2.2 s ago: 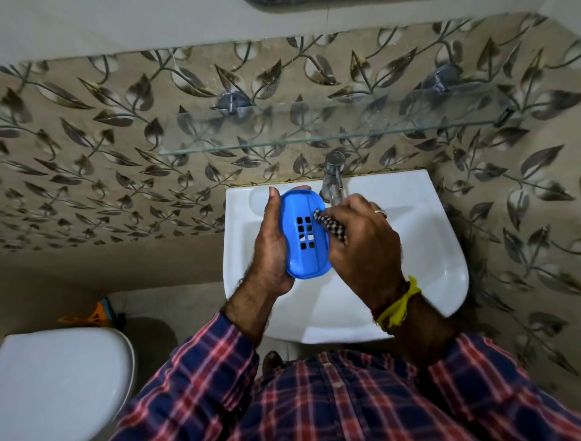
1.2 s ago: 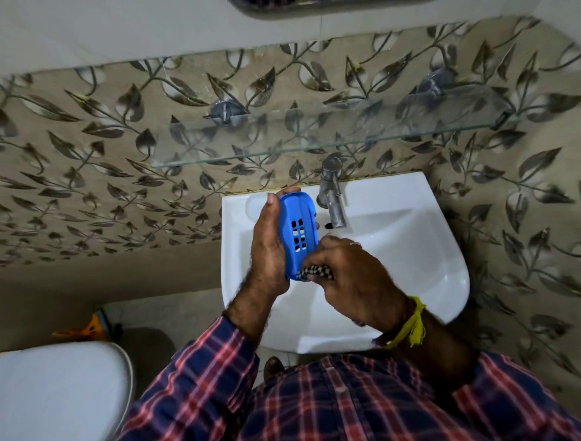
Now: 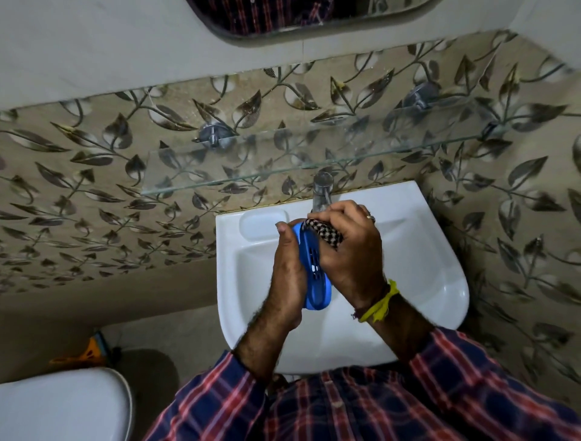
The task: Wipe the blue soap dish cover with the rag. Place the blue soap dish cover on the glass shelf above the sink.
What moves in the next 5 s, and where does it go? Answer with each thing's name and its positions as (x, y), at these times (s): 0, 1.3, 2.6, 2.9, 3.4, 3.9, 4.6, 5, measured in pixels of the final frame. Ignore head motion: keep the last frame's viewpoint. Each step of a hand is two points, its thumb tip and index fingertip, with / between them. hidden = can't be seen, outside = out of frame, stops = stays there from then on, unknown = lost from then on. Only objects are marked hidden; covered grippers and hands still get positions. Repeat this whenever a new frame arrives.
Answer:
blue slotted soap dish cover: (313, 266) (297, 269) (318, 181) (311, 147) (307, 142) stops
white soap dish base: (263, 225) (263, 225) (263, 225) (263, 225) (263, 225) (263, 225) (279, 235) (297, 237)
black and white checkered rag: (325, 233) (349, 285) (361, 259) (349, 244) (342, 243) (339, 260) (344, 266) (348, 266)
left hand: (285, 223)/(325, 226) (291, 227)/(293, 244) (357, 206)/(319, 147) (339, 170)/(315, 119) (335, 165)/(309, 96) (254, 231)/(233, 232) (270, 237)/(264, 246) (283, 250)/(277, 248)
right hand: (319, 230)/(316, 215) (334, 257)/(335, 250) (345, 226)/(347, 224) (336, 214)/(339, 215) (329, 210)/(332, 213) (325, 229)/(328, 230) (332, 235)/(336, 236) (330, 239)/(337, 237)

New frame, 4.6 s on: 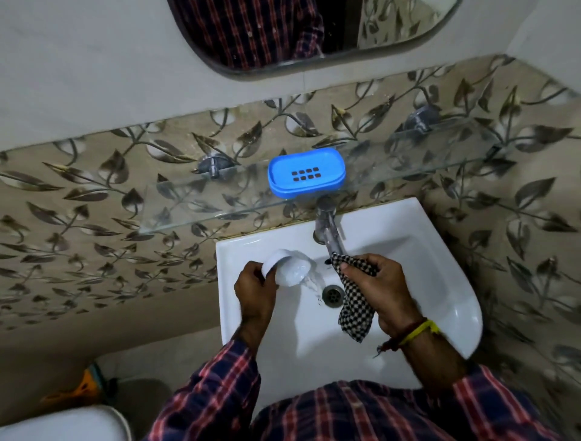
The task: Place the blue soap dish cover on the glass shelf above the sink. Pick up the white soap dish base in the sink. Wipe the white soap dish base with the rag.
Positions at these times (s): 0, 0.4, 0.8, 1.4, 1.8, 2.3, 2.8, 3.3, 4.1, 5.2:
white soap dish base: (287, 268) (301, 273) (343, 277) (332, 305) (321, 304) (318, 295) (321, 290) (323, 293) (333, 296) (310, 284)
black and white checkered rag: (356, 297) (359, 297) (361, 298) (347, 306) (341, 309) (343, 323) (348, 335) (344, 325) (356, 318) (328, 301)
left hand: (274, 265)/(268, 274) (289, 280)/(283, 279) (341, 273)/(331, 254) (319, 269)/(329, 256) (315, 273)/(327, 262) (309, 259)/(325, 252) (311, 253)/(328, 250) (315, 252)/(331, 253) (329, 287)/(325, 252) (282, 242)/(314, 247)
right hand: (341, 265)/(345, 266) (339, 268)/(345, 266) (337, 269)/(338, 262) (324, 268)/(324, 266) (320, 274)/(316, 270) (314, 294)/(307, 289) (314, 309)/(309, 308) (321, 325)/(311, 323) (327, 281)/(334, 288) (311, 304)/(305, 299)

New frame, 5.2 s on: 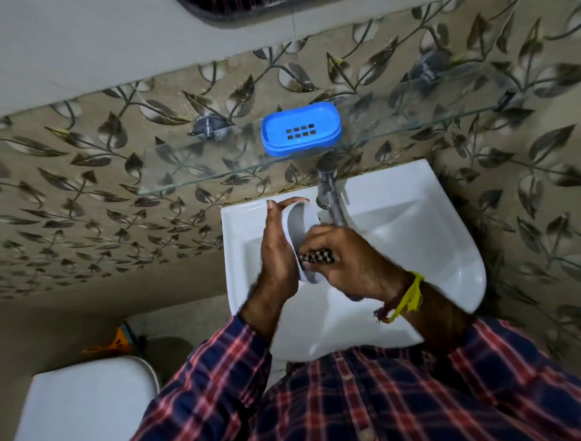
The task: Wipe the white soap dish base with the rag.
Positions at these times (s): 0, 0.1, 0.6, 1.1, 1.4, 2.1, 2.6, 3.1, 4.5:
white soap dish base: (300, 240) (304, 237) (308, 240) (313, 232) (309, 230) (307, 225) (304, 236) (316, 252) (312, 240)
black and white checkered rag: (320, 258) (332, 272) (328, 275) (338, 266) (332, 273) (325, 251) (325, 270) (317, 230) (322, 269)
left hand: (275, 201)/(308, 206) (278, 200)/(310, 205) (284, 193)/(314, 205) (308, 219)/(324, 213) (277, 207)/(314, 208) (288, 196)/(322, 210) (282, 208)/(331, 219) (297, 217)/(333, 222) (276, 204)/(320, 215)
right hand: (304, 261)/(298, 256) (303, 252)/(299, 246) (301, 281)/(303, 277) (312, 230)/(307, 231) (306, 248)/(299, 245) (304, 250)/(305, 243) (300, 256)/(298, 253) (310, 227)/(308, 229) (330, 263)/(312, 267)

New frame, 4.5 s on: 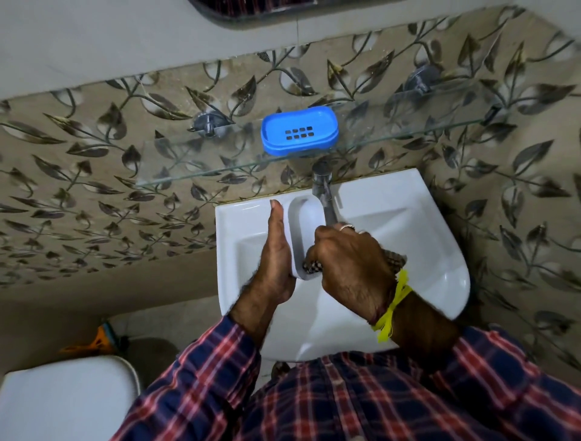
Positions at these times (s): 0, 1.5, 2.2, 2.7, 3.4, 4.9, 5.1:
white soap dish base: (306, 237) (294, 244) (296, 240) (301, 251) (279, 255) (276, 254) (284, 252)
black and white checkered rag: (315, 266) (307, 255) (307, 278) (309, 237) (289, 246) (285, 245) (306, 237)
left hand: (272, 201)/(315, 213) (262, 211)/(311, 220) (274, 204)/(313, 220) (302, 242)/(303, 231) (269, 247)/(271, 238) (268, 246)/(272, 237) (276, 240)/(275, 239)
right hand: (323, 260)/(305, 263) (317, 262)/(304, 258) (305, 274)/(287, 272) (318, 238)/(302, 221) (299, 251)/(280, 225) (301, 243)/(281, 222) (317, 234)/(299, 215)

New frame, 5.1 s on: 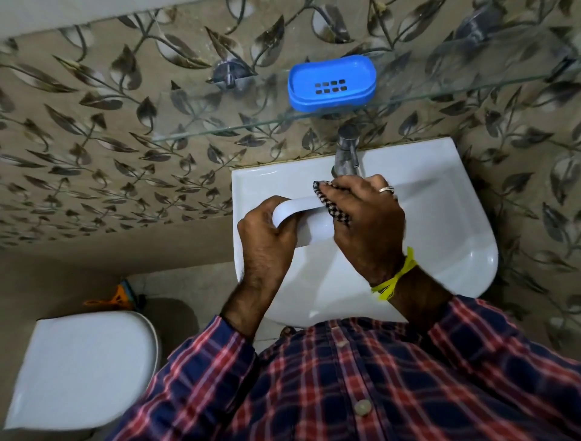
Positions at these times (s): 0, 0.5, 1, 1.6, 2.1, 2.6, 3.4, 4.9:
white soap dish base: (307, 219) (308, 214) (312, 220) (308, 205) (310, 211) (309, 211) (289, 194) (300, 200)
black and white checkered rag: (331, 204) (328, 203) (328, 206) (334, 196) (332, 198) (342, 201) (328, 209) (304, 232)
left hand: (299, 206)/(298, 204) (296, 211)/(301, 199) (313, 207)/(307, 209) (304, 193)/(307, 180) (302, 196)/(304, 185) (293, 196)/(299, 189) (244, 164)/(302, 172) (273, 169)/(331, 184)
right hand: (343, 201)/(325, 180) (340, 196)/(324, 175) (334, 205)/(321, 180) (331, 196)/(326, 170) (337, 198)/(326, 171) (348, 199)/(338, 175) (317, 213)/(316, 185) (317, 231)/(296, 218)

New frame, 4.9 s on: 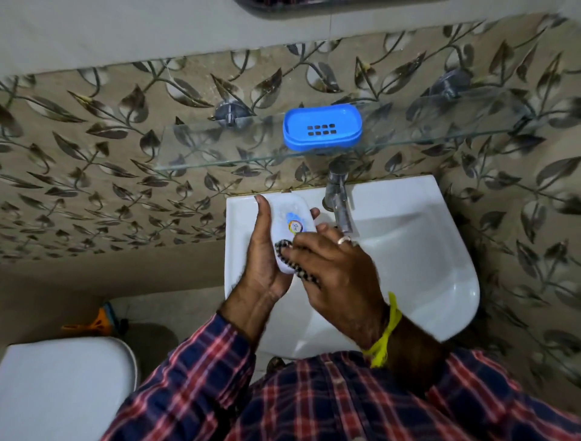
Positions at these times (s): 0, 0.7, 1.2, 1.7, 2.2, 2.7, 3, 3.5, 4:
white soap dish base: (291, 231) (292, 234) (293, 243) (298, 250) (295, 234) (287, 238) (287, 251) (258, 263) (208, 271)
black and white checkered rag: (294, 262) (318, 245) (315, 238) (293, 216) (325, 240) (308, 261) (344, 266) (347, 269) (270, 236)
left hand: (267, 200)/(321, 216) (264, 202)/(310, 208) (265, 209)/(308, 210) (264, 215)/(308, 215) (262, 193)/(308, 203) (271, 201)/(283, 217) (292, 240)/(282, 226) (265, 244)/(252, 238) (211, 256)/(203, 249)
right hand: (306, 261)/(287, 248) (327, 245)/(307, 228) (320, 243)/(303, 220) (307, 222)/(287, 205) (318, 228)/(311, 216) (312, 262)/(295, 248) (329, 250)/(337, 242) (344, 247)/(361, 251) (284, 206)/(285, 212)

